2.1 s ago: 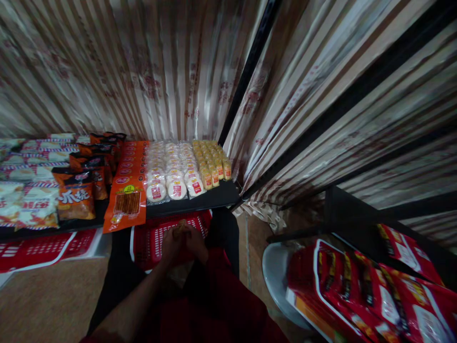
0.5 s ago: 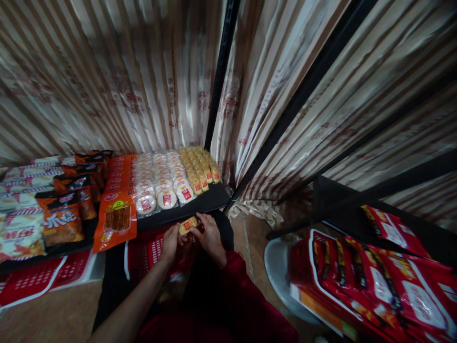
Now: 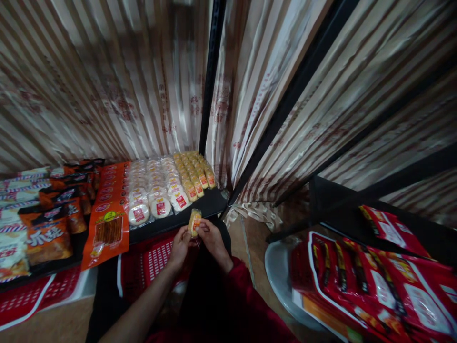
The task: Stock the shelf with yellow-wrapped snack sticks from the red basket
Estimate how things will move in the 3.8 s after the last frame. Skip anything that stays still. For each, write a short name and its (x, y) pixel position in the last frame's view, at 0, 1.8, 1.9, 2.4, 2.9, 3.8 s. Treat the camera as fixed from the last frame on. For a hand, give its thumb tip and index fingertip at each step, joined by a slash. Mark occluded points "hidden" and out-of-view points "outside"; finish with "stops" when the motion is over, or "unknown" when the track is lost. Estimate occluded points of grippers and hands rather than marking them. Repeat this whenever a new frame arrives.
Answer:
yellow-wrapped snack stick: (194, 222) (210, 188) (210, 188) (209, 186) (208, 185) (206, 184)
left hand: (193, 230)/(193, 228) (210, 199)/(210, 195) stops

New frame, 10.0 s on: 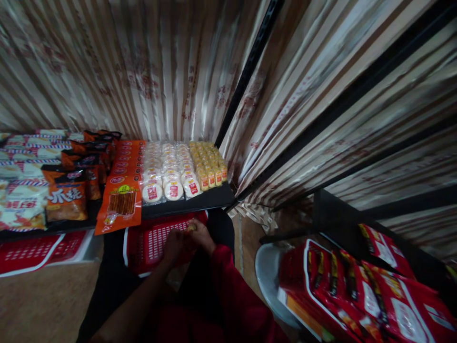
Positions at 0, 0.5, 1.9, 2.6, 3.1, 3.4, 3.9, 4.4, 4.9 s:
yellow-wrapped snack stick: (191, 228) (196, 226) (226, 190) (228, 182) (228, 178) stops
left hand: (183, 232)/(185, 236) (193, 231)/(194, 231) (219, 200)/(222, 198) (226, 190)/(224, 188) (225, 188)/(225, 185) stops
right hand: (191, 233)/(186, 224) (199, 228)/(195, 214) (226, 196)/(229, 187) (229, 192)/(233, 181) (229, 190)/(233, 178) (229, 191)/(232, 179) (229, 191)/(232, 180) (228, 191)/(230, 179) (226, 191)/(227, 180)

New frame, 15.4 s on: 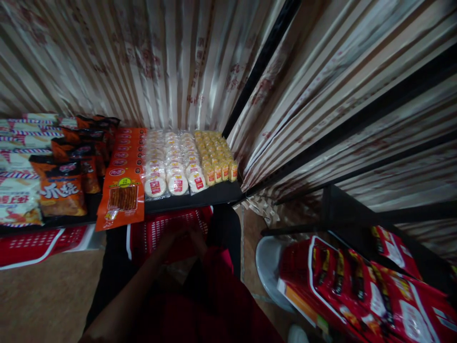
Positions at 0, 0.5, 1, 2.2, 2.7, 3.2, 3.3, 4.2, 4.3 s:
yellow-wrapped snack stick: hidden hidden (199, 223) (212, 220) (216, 217) (222, 204) (223, 203) (231, 184) (231, 183)

